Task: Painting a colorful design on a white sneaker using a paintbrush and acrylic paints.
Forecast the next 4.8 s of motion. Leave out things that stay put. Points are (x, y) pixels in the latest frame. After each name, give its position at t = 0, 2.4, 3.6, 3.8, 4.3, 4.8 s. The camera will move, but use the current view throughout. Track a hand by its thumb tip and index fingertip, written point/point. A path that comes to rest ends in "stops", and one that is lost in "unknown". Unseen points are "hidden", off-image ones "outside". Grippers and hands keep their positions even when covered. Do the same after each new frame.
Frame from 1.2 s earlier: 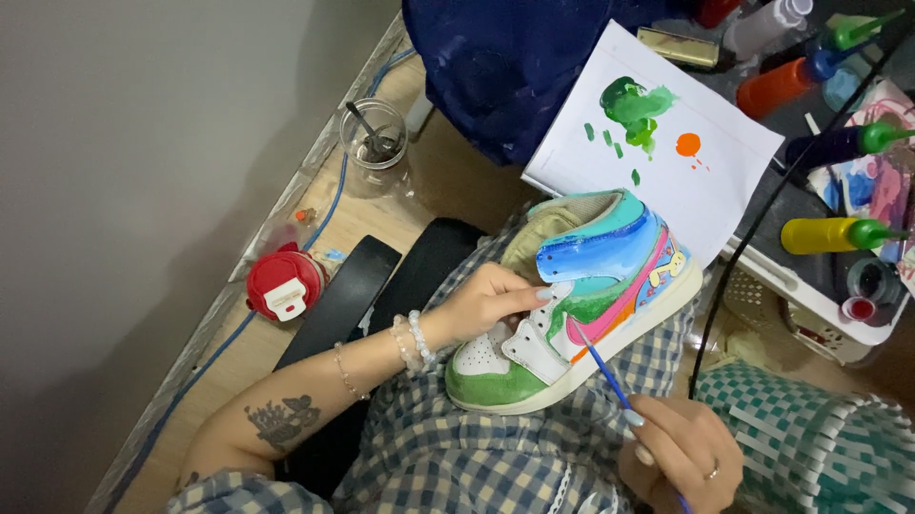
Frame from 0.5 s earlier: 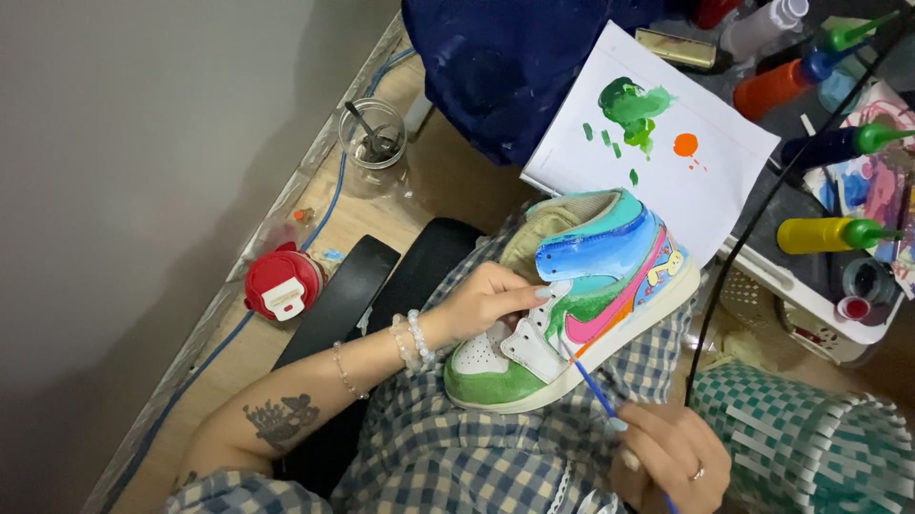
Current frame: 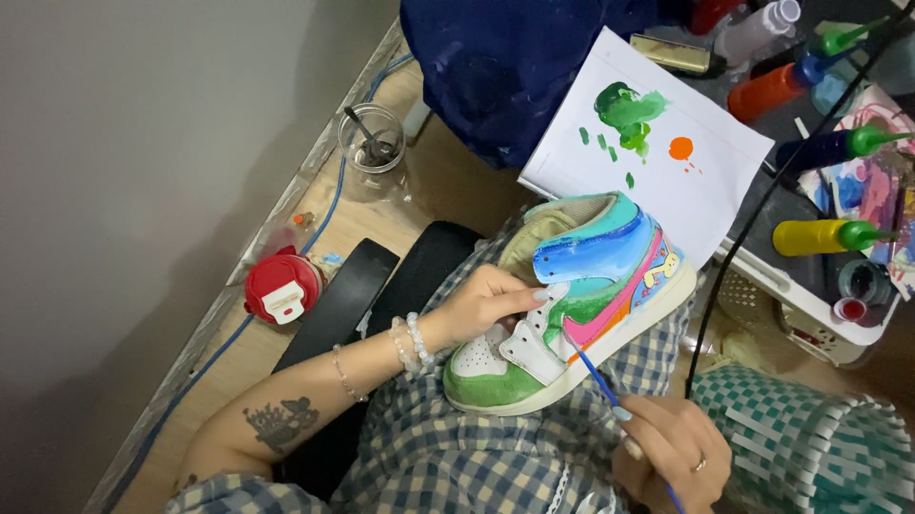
blue paintbrush: (623, 417) hidden (559, 423) (557, 422) (568, 426) hidden
left hand: (545, 298)/(499, 321) (544, 287)/(524, 323) (541, 292)/(519, 321) (541, 292)/(521, 321) (538, 292)/(523, 320) (535, 288)/(495, 307)

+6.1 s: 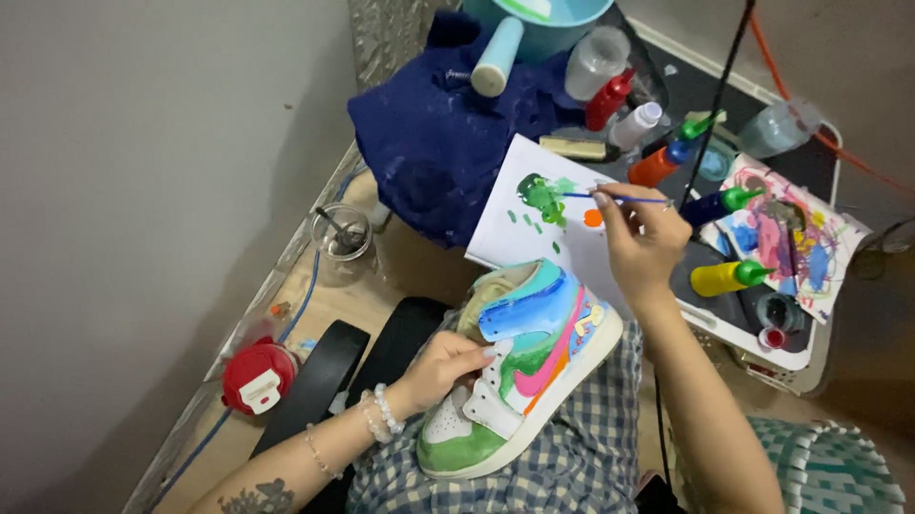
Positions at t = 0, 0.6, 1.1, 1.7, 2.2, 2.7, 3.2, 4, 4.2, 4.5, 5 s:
blue paintbrush: (618, 198) (623, 204) (541, 469) (534, 461) (532, 468) (540, 474) (556, 471) stops
left hand: (495, 347)/(481, 380) (496, 352)/(478, 382) (492, 353)/(470, 385) (490, 356)/(462, 386) (490, 356)/(461, 387) (490, 356)/(464, 388) (491, 355)/(464, 387) (490, 353)/(471, 386) (490, 353)/(473, 386) (491, 353)/(461, 384) (491, 353)/(462, 384)
right hand: (602, 191)/(606, 192) (613, 197)/(613, 200) (543, 496)/(546, 487) (530, 480)/(535, 476) (528, 485)/(528, 476) (537, 493)/(537, 469) (554, 487)/(553, 461) (558, 480)/(559, 453) (557, 480)/(559, 454) stops

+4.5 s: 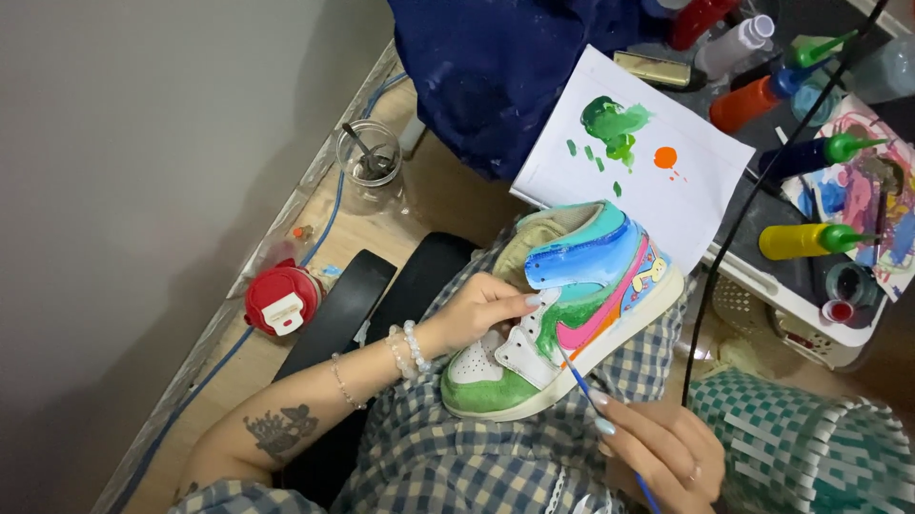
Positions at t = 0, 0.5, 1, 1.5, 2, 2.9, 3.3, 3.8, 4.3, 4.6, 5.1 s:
blue paintbrush: (608, 431) (603, 430) (602, 429) (672, 390) outside (822, 191) (716, 143) (703, 125) (718, 125) (720, 130) (724, 134)
left hand: (537, 302)/(501, 331) (537, 302)/(502, 331) (538, 302)/(498, 329) (538, 303)/(513, 335) (530, 302)/(494, 325) (537, 300)/(518, 332) stops
right hand: (600, 441)/(611, 419) (602, 448)/(603, 419) (604, 444)/(606, 414) (668, 383)/(655, 372) outside (850, 212)/(829, 194) (694, 127)/(697, 130) (689, 110)/(686, 112) (704, 113)/(703, 113) stops

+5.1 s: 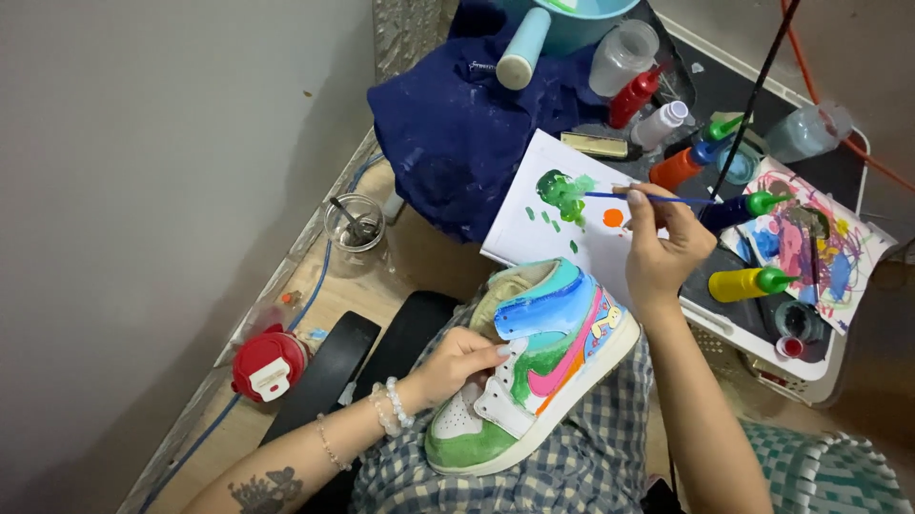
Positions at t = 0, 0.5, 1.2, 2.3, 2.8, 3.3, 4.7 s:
blue paintbrush: (648, 198) (646, 199) (618, 468) (570, 478) (595, 478) (602, 482) (575, 475)
left hand: (514, 349)/(496, 382) (512, 349)/(498, 380) (509, 352)/(475, 381) (508, 353)/(481, 385) stops
right hand: (627, 185)/(628, 184) (629, 190)/(630, 187) (638, 456)/(628, 478) (566, 493)/(572, 469) (612, 486)/(622, 479) (604, 481)/(598, 458) outside/(575, 453)

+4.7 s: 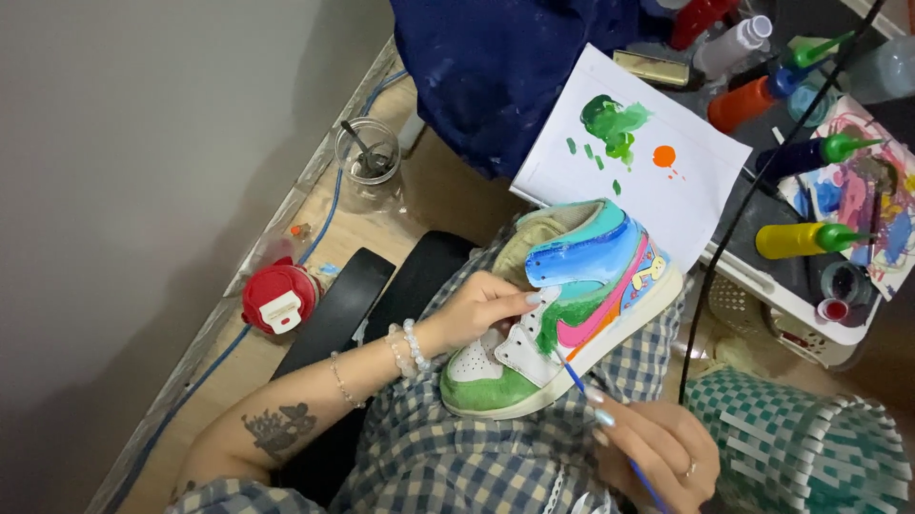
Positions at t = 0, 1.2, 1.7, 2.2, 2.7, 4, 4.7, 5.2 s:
blue paintbrush: (609, 431) (695, 386) (700, 377) (711, 361) (787, 252) outside outside outside
left hand: (538, 300)/(509, 334) (535, 302)/(513, 334) (536, 303)/(513, 335) (535, 303)/(517, 334) (531, 302)/(521, 330) (526, 301)/(517, 331) (691, 118)/(713, 75) (727, 72)/(713, 52)
right hand: (615, 471)/(610, 409) (693, 381)/(691, 372) (696, 365)/(688, 370) (715, 353)/(706, 351) (800, 246)/(804, 243) outside unknown

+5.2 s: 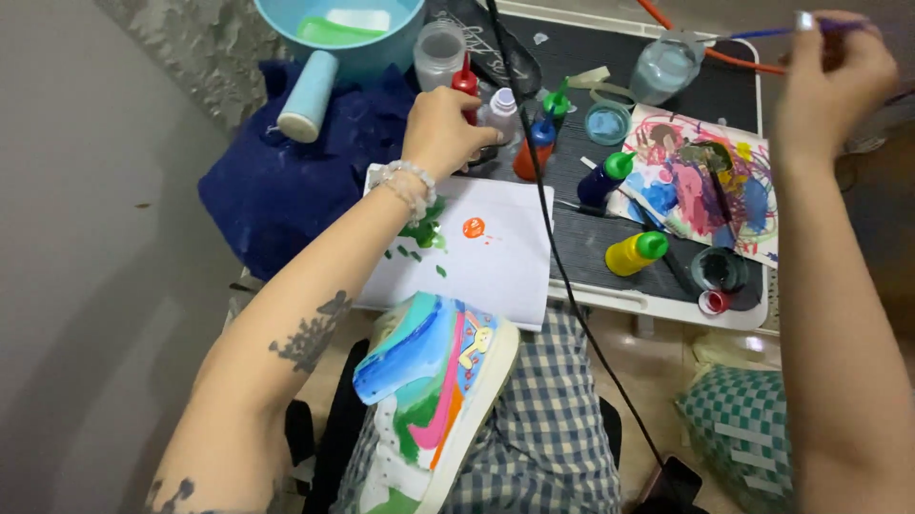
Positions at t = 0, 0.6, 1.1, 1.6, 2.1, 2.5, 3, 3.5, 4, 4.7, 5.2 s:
blue paintbrush: (786, 30) (808, 36) (647, 212) (543, 201) (543, 203) (535, 210) (537, 210) (533, 212) (510, 219) (495, 229) (492, 237)
white paint bottle: (496, 119) (497, 117) (405, 145) (405, 161) (403, 154) (407, 155) (409, 155) (415, 161) (417, 151) (467, 135) (507, 130)
left hand: (498, 133)/(482, 121) (508, 125)/(501, 121) (420, 161)/(397, 143) (379, 172)/(390, 165) (382, 154)/(399, 168) (391, 152)/(404, 170) (398, 152)/(407, 169) (402, 153)/(407, 164) (397, 164)/(397, 150) (472, 153)/(455, 141) (511, 143)/(497, 142)
right hand: (808, 16)/(803, 27) (854, 41)/(822, 45) (678, 203)/(676, 208) (559, 194)/(553, 195) (551, 197)/(547, 197) (538, 206)/(533, 205) (539, 206)/(537, 205) (534, 210)/(530, 206) (510, 215)/(506, 216) (490, 226)/(485, 228) (483, 231)/(474, 233)

